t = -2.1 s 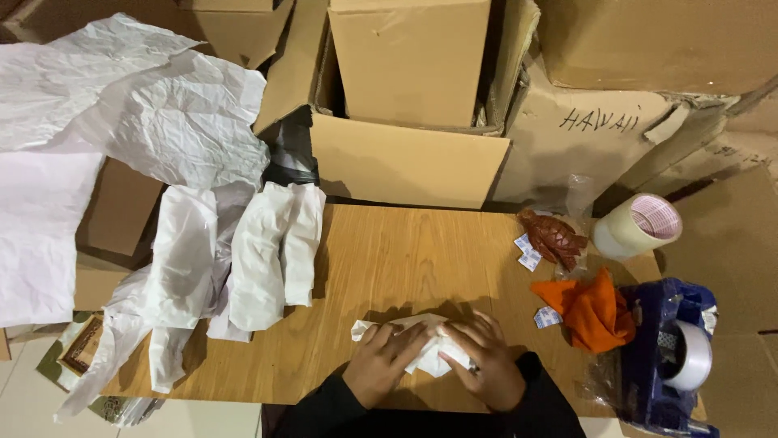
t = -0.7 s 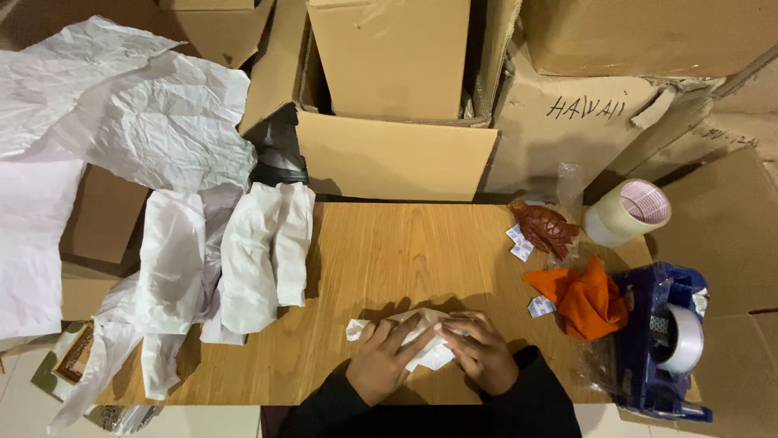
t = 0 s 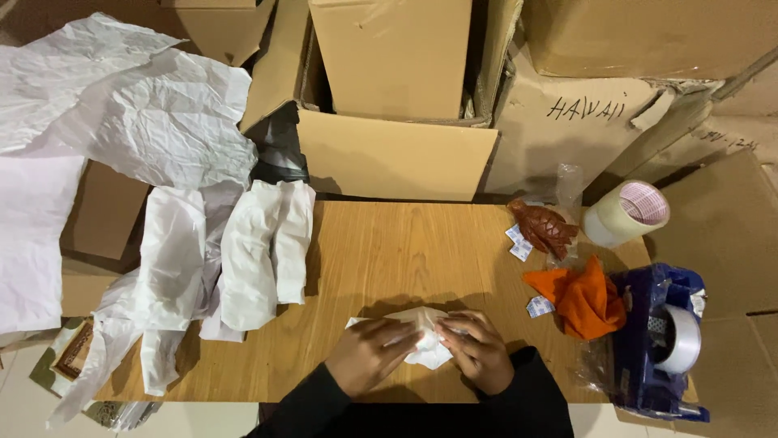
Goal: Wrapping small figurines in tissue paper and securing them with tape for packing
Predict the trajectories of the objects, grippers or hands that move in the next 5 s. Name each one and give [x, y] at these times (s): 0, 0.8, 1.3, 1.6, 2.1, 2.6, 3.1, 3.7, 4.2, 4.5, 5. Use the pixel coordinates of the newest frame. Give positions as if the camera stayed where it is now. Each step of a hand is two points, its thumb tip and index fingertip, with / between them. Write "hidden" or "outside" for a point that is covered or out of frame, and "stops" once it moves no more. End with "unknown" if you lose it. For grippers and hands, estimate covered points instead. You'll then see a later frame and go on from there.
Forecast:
figurine wrapped in white tissue paper: [413, 336] [418, 337] [418, 339] [417, 339] [429, 338] [451, 327] [451, 329] [457, 328] [446, 326] stops
left hand: [412, 349]/[421, 337] [420, 353]/[434, 317] [418, 353]/[432, 320] [416, 356]/[432, 320] [417, 349]/[437, 319] [428, 344]/[457, 320] [428, 343]/[453, 320] [432, 343]/[459, 321] [422, 339]/[446, 317] stops
right hand: [443, 337]/[437, 327] [435, 341]/[433, 334] [429, 344]/[435, 334] [431, 342]/[434, 333] [449, 352]/[452, 325] [735, 416]/[743, 409] [682, 387]/[669, 393] [724, 431]/[725, 408] [694, 421]/[689, 436] [693, 426]/[693, 434] [681, 420]/outside

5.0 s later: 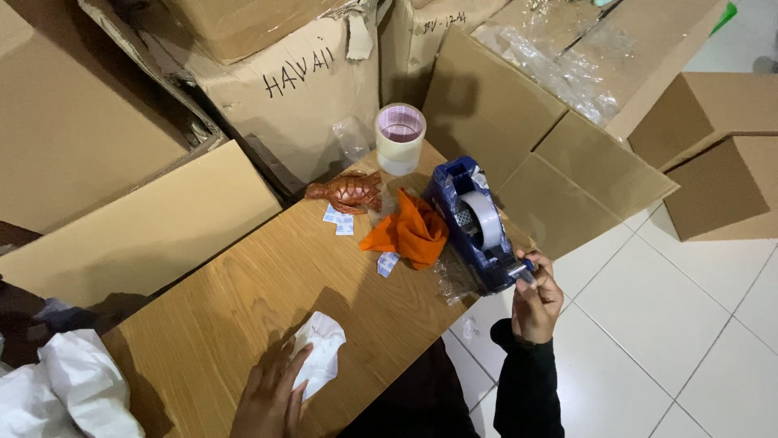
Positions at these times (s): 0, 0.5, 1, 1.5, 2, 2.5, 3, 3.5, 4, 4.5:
strip of clear tape: hidden hidden hidden hidden hidden hidden hidden hidden [523, 278] [363, 359]
right hand: [519, 281]/[531, 294] [522, 278]/[525, 295] [525, 276]/[525, 296] [525, 274]/[519, 288] [521, 277]/[521, 292] [522, 278]/[522, 294] [519, 278]/[520, 293] [521, 278]/[520, 268] [536, 289]/[528, 291] [368, 362]/[360, 364]

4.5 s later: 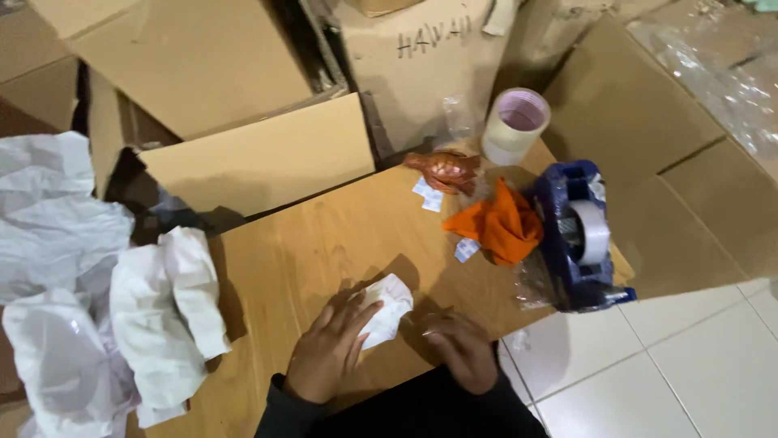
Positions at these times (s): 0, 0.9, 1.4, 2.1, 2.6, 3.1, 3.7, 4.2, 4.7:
strip of clear tape: [430, 328] [389, 316] [387, 314] [384, 311] hidden hidden hidden hidden hidden
left hand: [368, 334]/[379, 301] [362, 336]/[378, 302] [352, 337]/[387, 310] [350, 337]/[382, 308] [353, 334]/[376, 303] [361, 339]/[366, 302] stops
right hand: [436, 334]/[426, 333] [394, 319]/[394, 331] [390, 317]/[392, 325] [388, 312]/[411, 293] [376, 316]/[398, 311] [379, 317]/[387, 291] [386, 320]/[389, 290] [449, 303]/[449, 288] [608, 279]/[599, 283]

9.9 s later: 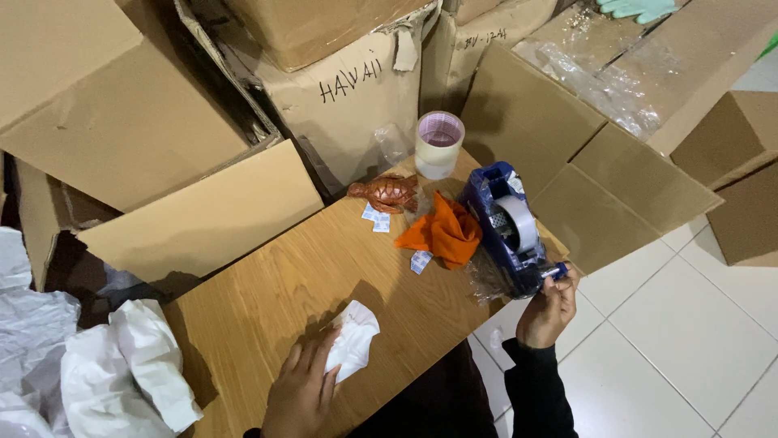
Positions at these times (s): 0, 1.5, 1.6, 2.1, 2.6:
strip of clear tape: hidden [371, 363] [354, 363] [350, 343] [346, 354]
left hand: [338, 366]/[337, 327] [330, 372]/[334, 330] stops
right hand: [549, 279]/[551, 295] [377, 382]/[374, 380] [355, 390]/[353, 384] [351, 371]/[356, 367] [345, 387]/[347, 384]

